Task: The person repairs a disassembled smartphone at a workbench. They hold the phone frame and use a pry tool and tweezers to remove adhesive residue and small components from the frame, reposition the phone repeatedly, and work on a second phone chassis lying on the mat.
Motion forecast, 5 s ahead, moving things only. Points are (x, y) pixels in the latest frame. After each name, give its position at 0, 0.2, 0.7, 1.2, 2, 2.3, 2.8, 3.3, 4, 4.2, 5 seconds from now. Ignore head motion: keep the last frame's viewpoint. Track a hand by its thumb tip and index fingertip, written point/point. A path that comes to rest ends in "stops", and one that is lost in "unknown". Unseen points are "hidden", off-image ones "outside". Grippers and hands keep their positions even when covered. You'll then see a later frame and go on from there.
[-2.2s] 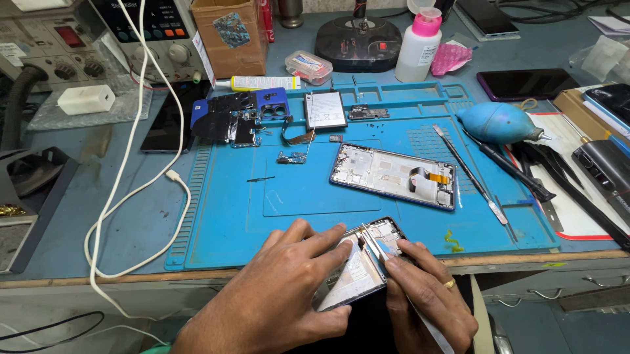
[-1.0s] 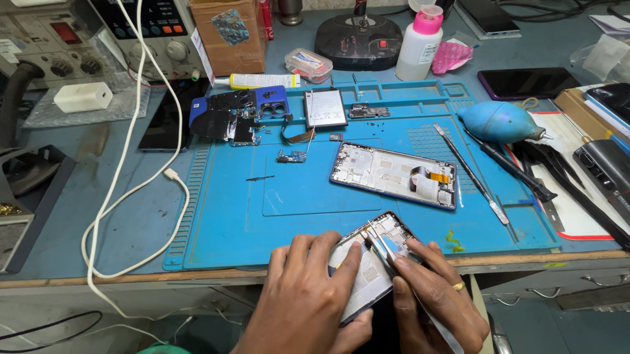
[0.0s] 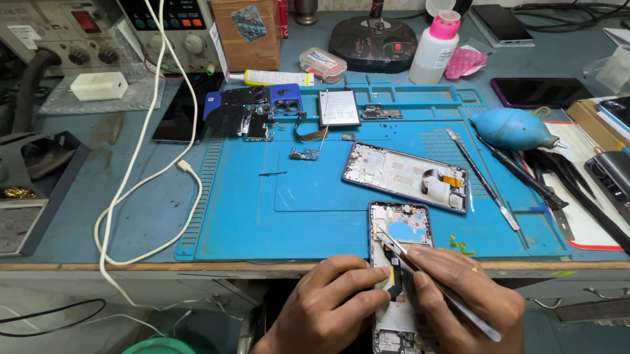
phone frame with blue patch and black flex cable: (402, 279) (400, 273) (398, 265) (398, 257) (398, 258) (398, 258) (394, 261) (395, 258) stops
silver tweezers: (438, 283) (432, 281) (427, 275) (421, 269) (413, 269) (409, 275) (401, 277) (401, 275) (398, 278) (401, 279) (423, 262)
left hand: (372, 307)/(380, 293) (377, 301)/(380, 287) (378, 292)/(381, 278) (381, 280)/(384, 268) (382, 281)/(384, 269) (381, 281)/(380, 270) (377, 285)/(374, 272) (374, 285)/(373, 273) (379, 283)/(381, 270) (378, 284)/(379, 270) (376, 278)/(380, 269)
right hand: (421, 273)/(416, 248) (432, 284)/(413, 246) (424, 275)/(409, 239) (415, 267)/(403, 229) (405, 269)/(397, 230) (400, 270)/(393, 230) (394, 272)/(389, 230) (387, 272)/(384, 232) (387, 285)/(390, 234) (392, 278)/(391, 231) (418, 259)/(406, 230)

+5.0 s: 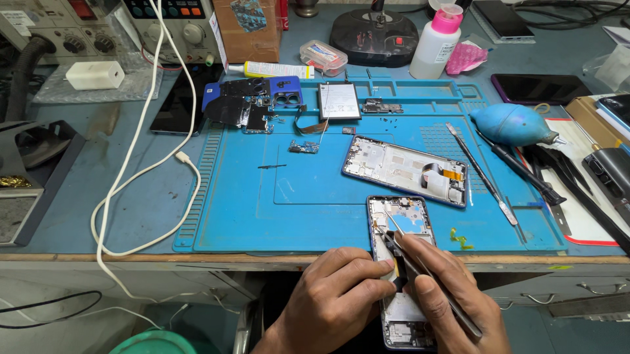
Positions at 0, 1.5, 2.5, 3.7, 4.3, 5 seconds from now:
phone frame with blue patch and black flex cable: (404, 272) (407, 269) (412, 267) (311, 198) (315, 200) (318, 199)
silver tweezers: (429, 277) (445, 257) (474, 241) (454, 228) (383, 196) (381, 187)
left hand: (379, 294)/(385, 286) (383, 296)/(388, 284) (386, 297)/(389, 284) (280, 177)/(291, 126) (278, 164)/(306, 128) (284, 165)/(311, 127)
right hand: (425, 275)/(411, 242) (415, 257)/(419, 230) (442, 237)/(448, 216) (463, 202)/(438, 208) (355, 213)/(357, 205) (357, 209)/(359, 211)

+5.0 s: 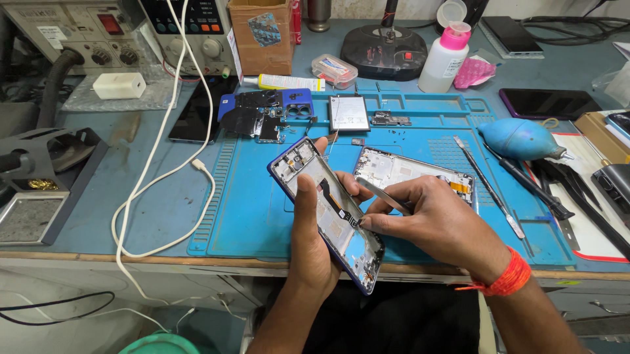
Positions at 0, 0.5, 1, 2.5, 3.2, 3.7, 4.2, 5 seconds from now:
phone frame with blue patch and black flex cable: (328, 213) (329, 213) (326, 213) (323, 218) (324, 217) (325, 222) stops
silver tweezers: (392, 203) (413, 205) (482, 218) (446, 214) (426, 226) (427, 219) (436, 235) (439, 238)
left hand: (295, 179)/(323, 140) (297, 177)/(324, 139) (264, 175)/(317, 140) (255, 186)/(312, 141) (270, 196)/(318, 138) (258, 192)/(326, 139) (253, 193)/(321, 144) (250, 195)/(317, 145)
right hand: (367, 224)/(369, 226) (384, 200)/(383, 202) (511, 208)/(472, 207) (458, 206)/(448, 207) (382, 232)/(384, 214) (391, 224)/(386, 226) (394, 243)/(394, 244) (393, 248)/(397, 244)

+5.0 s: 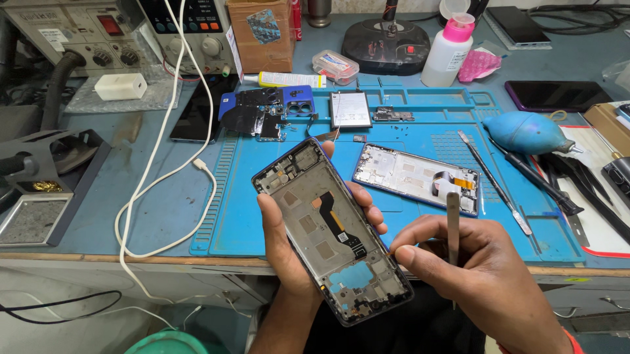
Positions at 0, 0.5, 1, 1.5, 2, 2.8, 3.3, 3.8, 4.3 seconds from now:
phone frame with blue patch and black flex cable: (331, 230) (330, 229) (314, 213) (311, 214) (320, 213) (343, 154) (341, 185) (341, 205) (355, 212)
silver tweezers: (454, 246) (460, 241) (431, 226) (445, 212) stops
double-ended metal pry tool: (494, 183) (494, 183) (494, 183) (497, 186) (516, 126) outside (530, 4) (531, 2) (537, 3)
left hand: (254, 196)/(324, 145) (252, 197)/(323, 146) (255, 189)/(296, 147) (250, 191)/(290, 154) (257, 182)/(298, 147) (286, 110)/(338, 96) (277, 145)/(327, 125) (290, 172)/(326, 155) (330, 176)/(336, 164)
right hand: (403, 254)/(407, 250) (419, 241)/(418, 239) (427, 235)/(418, 215) (481, 180)/(490, 170) (513, 129)/(509, 126) (505, 1)/(507, 9) (493, 12)/(489, 24) (496, 11)/(493, 21) (516, 0)/(512, 8)

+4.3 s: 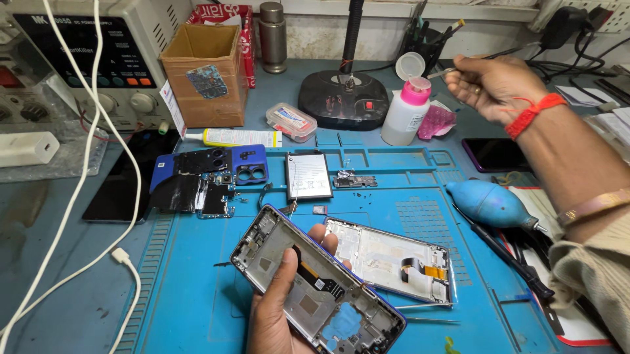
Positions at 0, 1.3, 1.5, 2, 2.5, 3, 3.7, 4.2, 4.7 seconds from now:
phone frame with blue patch and black flex cable: (317, 285) (325, 293) (326, 293) (322, 293) (317, 292) (315, 292) (311, 296) stops
double-ended metal pry tool: (477, 62) (425, 199) (429, 195) (450, 195) (464, 246) (465, 258) (468, 278) (506, 102) (514, 52)
left hand: (287, 248)/(294, 227) (302, 255)/(301, 221) (300, 256)/(299, 224) (304, 259)/(299, 220) (299, 263)/(292, 221) (299, 265)/(290, 221) (293, 272)/(286, 229) (286, 270)/(278, 230) (288, 271)/(281, 234)
right hand: (458, 56)/(455, 62) (400, 221)/(407, 217) (400, 221)/(407, 218) (408, 233)/(420, 219) (405, 266)/(427, 246) (405, 275)/(430, 256) (411, 281)/(444, 264) (505, 105)/(516, 108) (476, 54)/(488, 58)

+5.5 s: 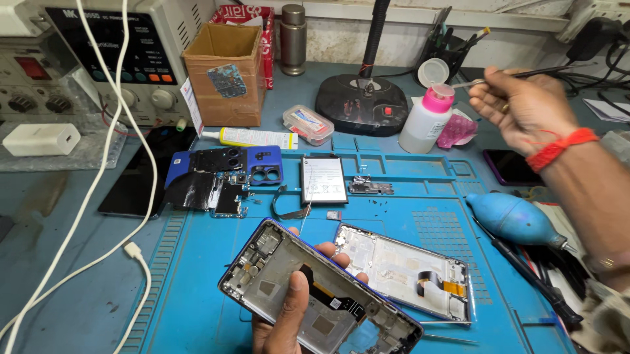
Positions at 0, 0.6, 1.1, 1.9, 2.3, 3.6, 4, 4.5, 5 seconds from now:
phone frame with blue patch and black flex cable: (319, 298) (317, 297) (317, 295) (319, 296) (317, 297) (316, 303) (291, 340) (287, 343) hidden
double-ended metal pry tool: (527, 74) (461, 235) (472, 227) (487, 228) (491, 246) (502, 284) (483, 351) (466, 348) (482, 334)
left hand: (297, 271)/(290, 232) (286, 276)/(281, 239) (287, 272)/(284, 238) (287, 272)/(284, 237) (285, 273)/(281, 238) (281, 279)/(276, 239) (255, 326)/(252, 286) (263, 327)/(253, 291) unknown
right hand: (492, 66)/(490, 76) (447, 246)/(450, 238) (439, 253)/(447, 245) (439, 260)/(455, 246) (442, 270)/(463, 256) (453, 291)/(487, 273) outside/(498, 326) outside/(471, 338) (452, 329)/(464, 316)

